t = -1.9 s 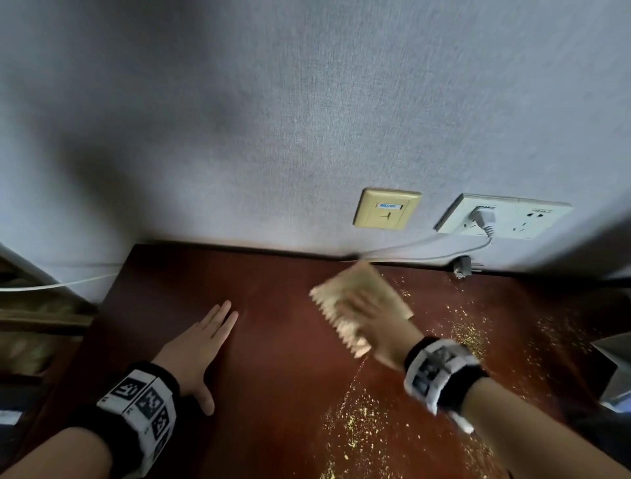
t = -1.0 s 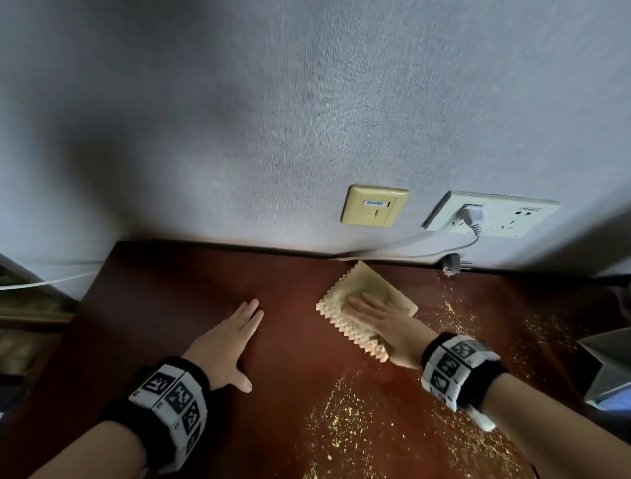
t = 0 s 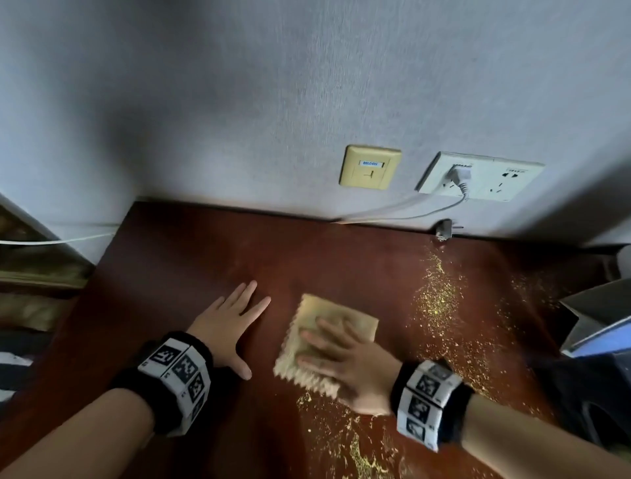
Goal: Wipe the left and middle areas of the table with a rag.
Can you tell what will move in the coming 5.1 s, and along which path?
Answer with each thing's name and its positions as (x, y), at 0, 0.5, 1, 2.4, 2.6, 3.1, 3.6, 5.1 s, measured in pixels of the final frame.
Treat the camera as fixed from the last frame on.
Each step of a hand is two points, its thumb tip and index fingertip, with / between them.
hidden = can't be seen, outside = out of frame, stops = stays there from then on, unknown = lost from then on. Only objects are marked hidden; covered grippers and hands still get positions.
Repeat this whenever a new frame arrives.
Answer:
yellow cleaning rag: (323, 346) (298, 405) (331, 377) outside outside outside outside outside
left hand: (252, 375)/(270, 292) (231, 450)/(254, 344) outside/(237, 387) outside outside outside outside outside
right hand: (333, 381)/(294, 347) (307, 432)/(267, 404) (322, 398)/(312, 351) outside outside/(375, 478) outside outside outside

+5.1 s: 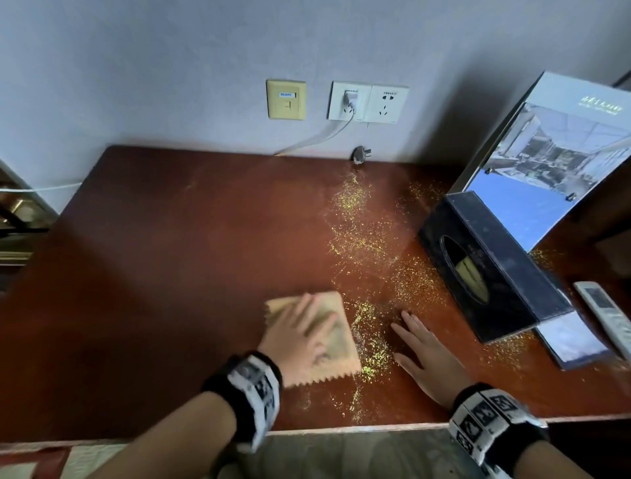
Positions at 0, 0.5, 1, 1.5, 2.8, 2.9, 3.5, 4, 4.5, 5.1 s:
yellow cleaning rag: (315, 338) (237, 323) (277, 360) (362, 412) (340, 372) (366, 417) (367, 367) (357, 385) (313, 317) (321, 241)
left hand: (321, 345)/(324, 318) (246, 322)/(233, 315) (273, 380)/(273, 357) (345, 455)/(366, 416) (335, 385)/(338, 355) (354, 442)/(372, 398) (358, 379)/(358, 355) (359, 383)/(365, 321) (274, 271)/(271, 226) (283, 229)/(281, 190)
right hand: (392, 349)/(389, 316) (395, 350)/(390, 316) (396, 349)/(392, 315) (399, 346)/(392, 315) (416, 323)/(410, 299) (413, 325)/(406, 301) (423, 330)/(417, 304) (367, 408)/(358, 380) (314, 333)/(325, 298) (321, 253)/(307, 239)

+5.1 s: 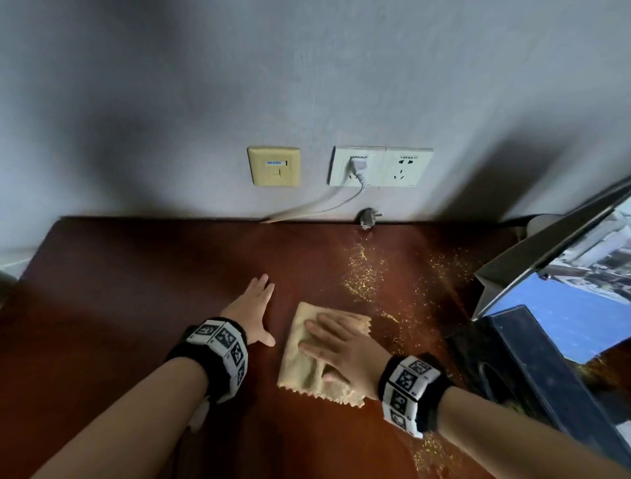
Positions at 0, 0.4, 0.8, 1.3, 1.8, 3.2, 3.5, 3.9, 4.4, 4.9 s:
yellow cleaning rag: (323, 354) (336, 308) (370, 258) (376, 264) (406, 253) (310, 301) (316, 293) (317, 346) outside (396, 455)
left hand: (274, 339)/(272, 278) (279, 324)/(280, 263) (284, 312)/(286, 256) (285, 313)/(287, 254) (287, 311)/(287, 251) (312, 330)/(326, 292) (318, 323)/(321, 298) (301, 378)/(308, 355) outside outside/(395, 456)
right hand: (323, 376)/(306, 346) (330, 321)/(315, 290) (358, 260)/(358, 232) (362, 266)/(362, 240) (387, 250)/(399, 231) (385, 275)/(361, 256) (411, 322)/(388, 291) (433, 362)/(409, 326) (449, 396)/(422, 358) (492, 459)/(452, 414)

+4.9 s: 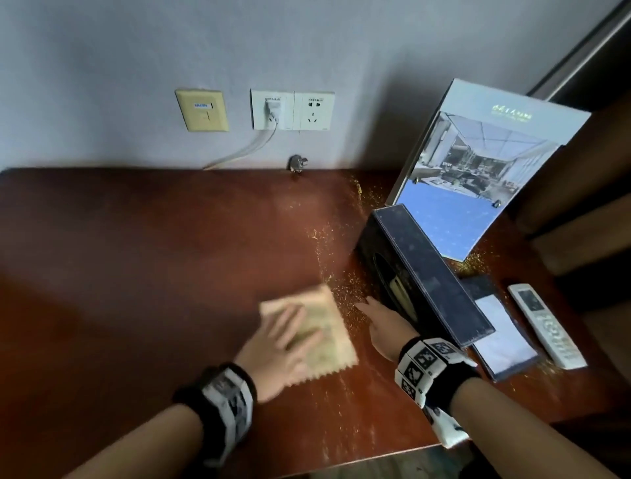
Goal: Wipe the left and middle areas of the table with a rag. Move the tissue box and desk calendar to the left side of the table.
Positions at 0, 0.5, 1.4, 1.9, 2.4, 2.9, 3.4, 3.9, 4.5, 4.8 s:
yellow cleaning rag: (311, 336) (269, 337) (290, 338) (377, 416) (361, 365) stops
black tissue box: (419, 277) (419, 277) (419, 277) (419, 277) (403, 278) (404, 280) (347, 228) (124, 202) (97, 203) (106, 200)
left hand: (296, 373)/(307, 332) (269, 352)/(269, 330) (302, 354)/(301, 324) (373, 452)/(381, 411) (391, 284)/(413, 243) (399, 281)/(440, 235) (332, 231)/(340, 179) (100, 206)/(91, 159) (79, 211)/(64, 171) (134, 173)/(111, 120)
right hand: (379, 321)/(354, 299) (391, 349)/(363, 322) (400, 356)/(372, 329) (409, 323)/(385, 315) (416, 304)/(457, 252) (414, 307)/(442, 277) (360, 240)/(360, 185) (140, 205)/(120, 161) (113, 204)/(90, 162) (134, 156)/(125, 121)

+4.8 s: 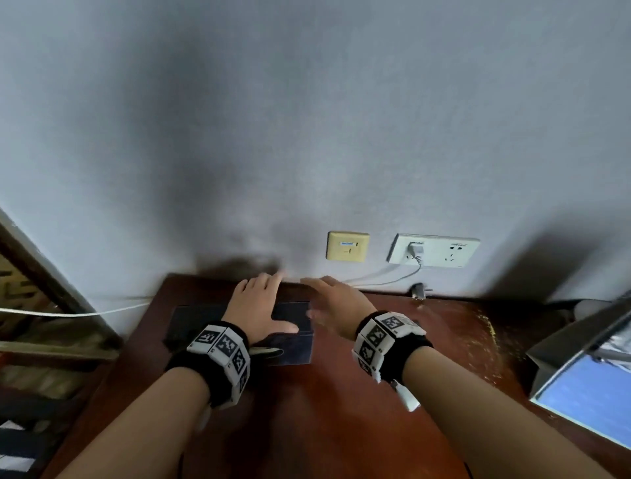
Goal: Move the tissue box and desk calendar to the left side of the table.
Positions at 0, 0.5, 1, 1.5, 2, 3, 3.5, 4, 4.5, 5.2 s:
desk calendar with blue page: (590, 375) (590, 375) (571, 351) (546, 325) (362, 366) (239, 414) (222, 433) stops
black notepad holder with white paper: outside outside outside outside outside outside outside outside outside (495, 409)
left hand: (301, 323)/(284, 267) (592, 361)/(588, 271) outside outside/(601, 258) (401, 468)/(303, 344) outside/(28, 425) (392, 439)/(264, 382) outside outside (479, 408)/(464, 360)
right hand: (307, 309)/(300, 273) outside outside outside (442, 407)/(532, 321) (276, 468)/(329, 352) outside/(543, 393) outside outside (484, 441)/(498, 362)

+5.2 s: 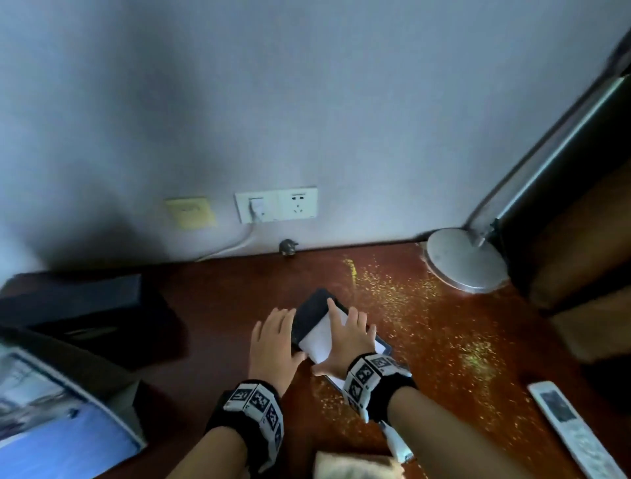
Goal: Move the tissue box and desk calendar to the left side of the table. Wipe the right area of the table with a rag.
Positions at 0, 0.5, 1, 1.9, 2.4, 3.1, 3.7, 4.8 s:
yellow cleaning rag: (357, 468) (357, 468) (357, 468) (357, 468) (357, 468) hidden hidden outside
black notepad holder with white paper: (327, 339) (222, 358) (234, 370) stops
white remote control: (577, 433) (577, 433) (577, 433) (565, 423) (442, 336) (235, 297) (239, 303) (254, 329)
left hand: (305, 341)/(294, 301) (197, 356)/(187, 330) (238, 314)/(239, 295) (551, 423)/(564, 392) (443, 346)/(438, 318) (226, 310)/(231, 290) (232, 316)/(237, 294) outside
right hand: (311, 368)/(330, 297) (198, 380)/(218, 322) (267, 323)/(272, 314) (569, 453)/(585, 434) (445, 354)/(455, 335) (246, 317)/(257, 295) (254, 317)/(263, 292) outside

